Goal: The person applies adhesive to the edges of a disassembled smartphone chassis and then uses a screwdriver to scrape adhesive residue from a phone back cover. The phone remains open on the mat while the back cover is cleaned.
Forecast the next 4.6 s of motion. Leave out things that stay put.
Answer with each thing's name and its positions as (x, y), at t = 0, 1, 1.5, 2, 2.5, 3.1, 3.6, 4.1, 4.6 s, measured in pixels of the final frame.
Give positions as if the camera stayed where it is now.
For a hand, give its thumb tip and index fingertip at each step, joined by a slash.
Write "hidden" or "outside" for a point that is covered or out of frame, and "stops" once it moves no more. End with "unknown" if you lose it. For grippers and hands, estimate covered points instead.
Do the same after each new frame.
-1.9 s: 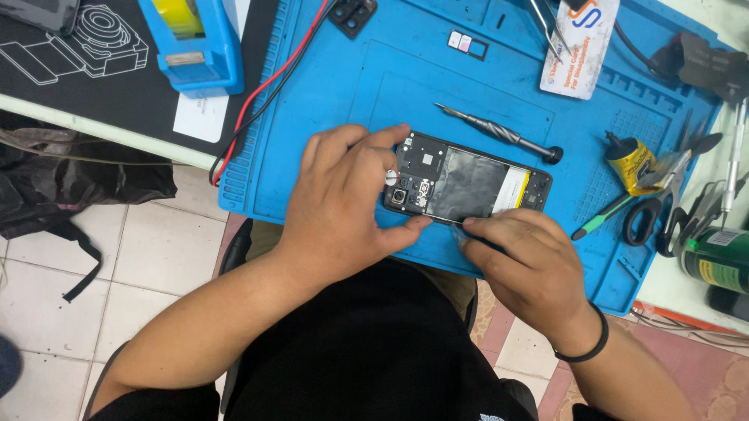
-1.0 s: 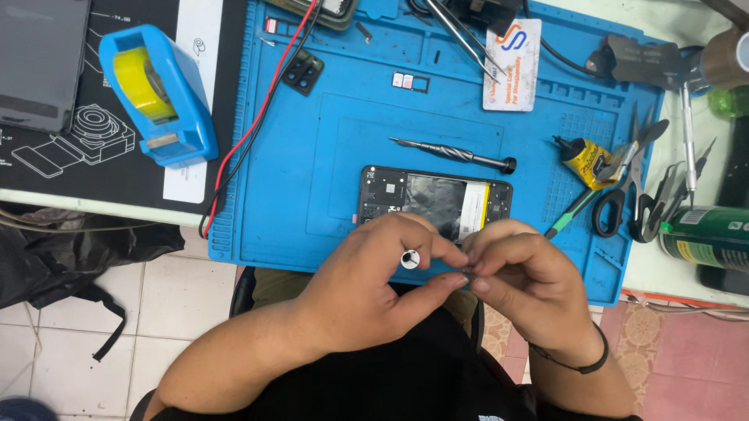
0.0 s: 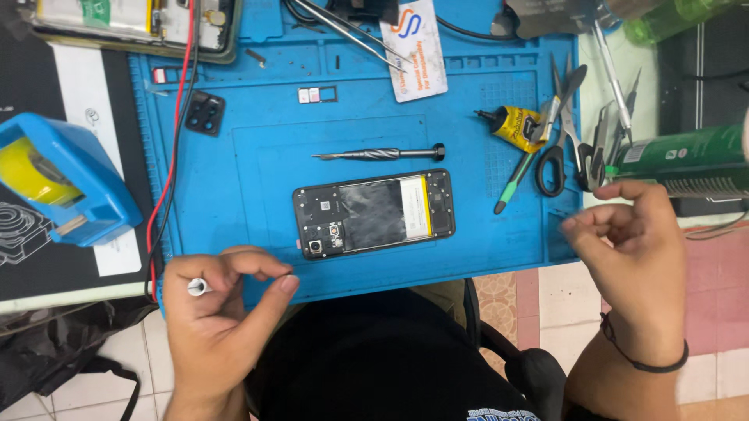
opened black smartphone chassis: (374, 214) (374, 214) (374, 214) (374, 214) (374, 214) (374, 214) (363, 217) (377, 198) (377, 200)
small white plastic nozzle cap: (197, 287) (232, 285) (256, 276) (299, 288) (320, 312) (228, 189) (227, 203) stops
left hand: (290, 288)/(228, 275) (317, 299)/(261, 280) (341, 289)/(295, 274) (350, 275)/(320, 269) (366, 290)/(339, 286) (270, 196)/(242, 165) (315, 270)/(296, 199) (326, 254)/(301, 226) (333, 243)/(306, 230)
right hand: (573, 226)/(603, 199) (667, 237)/(682, 236) (394, 283)/(390, 244) (367, 275)/(367, 233) (381, 275)/(372, 234) (455, 211)/(464, 178) (470, 239)/(477, 206) (483, 204)/(503, 173) (459, 214)/(475, 180)

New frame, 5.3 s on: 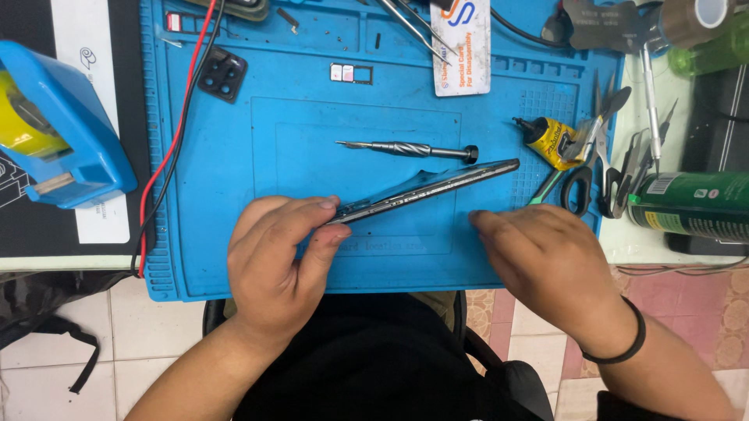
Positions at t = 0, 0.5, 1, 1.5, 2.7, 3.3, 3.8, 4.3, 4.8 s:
right hand: (489, 239)/(480, 216) (485, 242)/(468, 221) (510, 220)/(503, 214) (501, 227)/(525, 213) (467, 197)/(459, 171) (425, 202)/(424, 186) (492, 197)/(508, 163) (504, 209)/(528, 161) (423, 206)/(423, 165)

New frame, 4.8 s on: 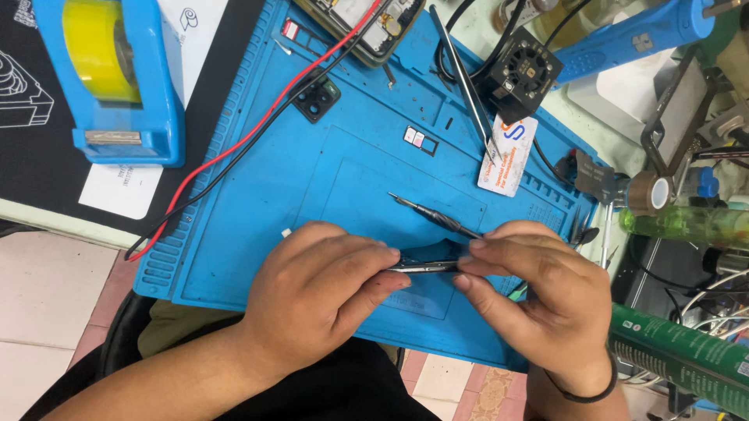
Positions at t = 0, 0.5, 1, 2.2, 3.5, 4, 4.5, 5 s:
opened black smartphone chassis: (452, 262) (442, 262) (445, 262) (450, 254) (464, 268) (451, 277) stops
left hand: (406, 285)/(388, 256) (405, 285)/(390, 256) (406, 285)/(391, 256) (424, 294)/(428, 266) (423, 290)/(420, 272) (415, 296)/(414, 278) (414, 297)/(412, 277) (409, 297)/(407, 277)
right hand: (460, 279)/(484, 249) (449, 277)/(454, 257) (451, 285)/(457, 252) (454, 287)/(451, 268) (541, 294)/(564, 285) (568, 296)/(575, 290) (638, 282)/(639, 277) (593, 327)/(598, 319)

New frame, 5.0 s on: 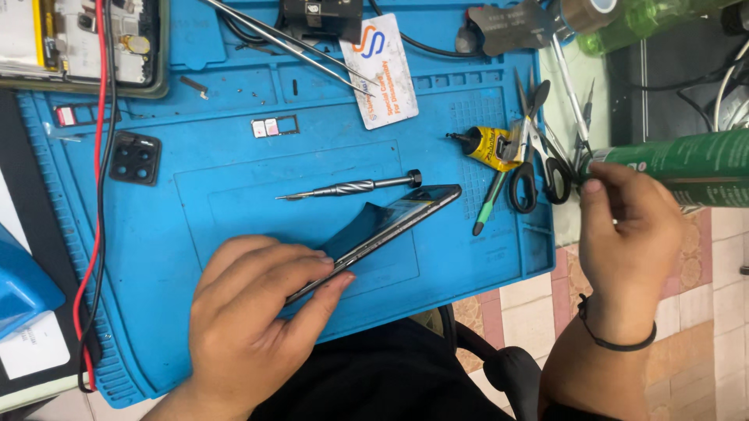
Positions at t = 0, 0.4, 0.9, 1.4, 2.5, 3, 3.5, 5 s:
opened black smartphone chassis: (372, 234) (375, 232) (370, 229) (371, 224) (369, 220) (368, 219) (358, 226) (367, 224)
black curved-tip tweezers: (564, 158) (545, 144) (453, 273) (368, 302) (182, 303) (175, 300) (124, 315) (341, 296)
left hand: (346, 278)/(324, 264) (349, 273)/(327, 262) (353, 268)/(333, 250) (352, 262)/(330, 262) (360, 264)/(333, 249) (358, 259)/(333, 245) (359, 258)/(333, 243) (365, 271)/(345, 249)
right hand: (594, 183)/(597, 172) (551, 150)/(562, 130) (513, 264)/(511, 249) (465, 266)/(462, 239) (394, 235)/(401, 219) (394, 228)/(398, 213) (449, 232)/(428, 194) (456, 277)/(455, 249)

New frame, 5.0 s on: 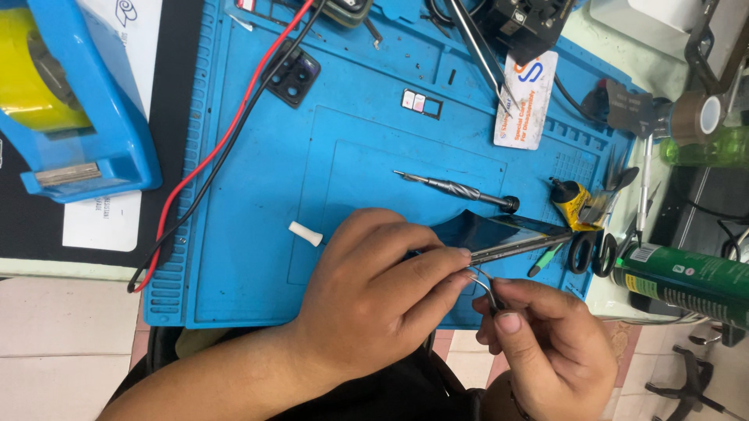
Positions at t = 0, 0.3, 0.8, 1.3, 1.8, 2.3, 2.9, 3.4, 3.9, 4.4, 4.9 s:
opened black smartphone chassis: (489, 240) (490, 240) (490, 240) (489, 239) (491, 238) (489, 237) (476, 234) (475, 235) (490, 237) stops
black curved-tip tweezers: (495, 302) (492, 305) (490, 303) (525, 306) (515, 296) (530, 294) (530, 291) (519, 288) (549, 325) (492, 290) (587, 250)
right hand: (505, 314)/(511, 288) (504, 316)/(510, 291) (501, 314)/(506, 287) (515, 314)/(536, 278) (471, 292)/(495, 260) (482, 287)/(510, 265) (483, 273)/(487, 243) (486, 272)/(485, 249) (519, 302)/(535, 289) (484, 294)/(497, 277) (563, 247)/(583, 231)

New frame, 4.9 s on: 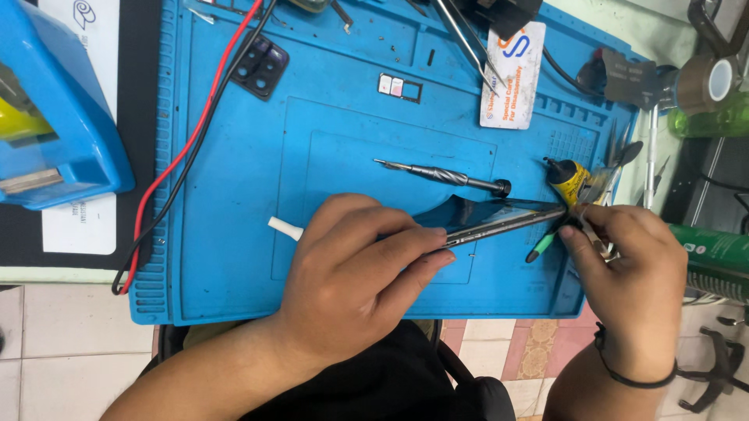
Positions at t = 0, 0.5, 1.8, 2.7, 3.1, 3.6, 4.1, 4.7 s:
opened black smartphone chassis: (475, 225) (474, 225) (464, 221) (462, 224) stops
left hand: (448, 262)/(437, 238) (445, 258)/(435, 234) (451, 256)/(440, 231) (450, 259)/(443, 232) (448, 258)/(441, 234) (450, 256)/(438, 231) (435, 242)/(428, 234) (429, 241)/(425, 235)
right hand: (565, 230)/(585, 212) (495, 267)/(511, 255) (472, 230)/(536, 197) (472, 236)/(518, 200) (472, 236)/(508, 195) (464, 244)/(482, 227) (462, 248)/(469, 228) (459, 250)/(458, 237)

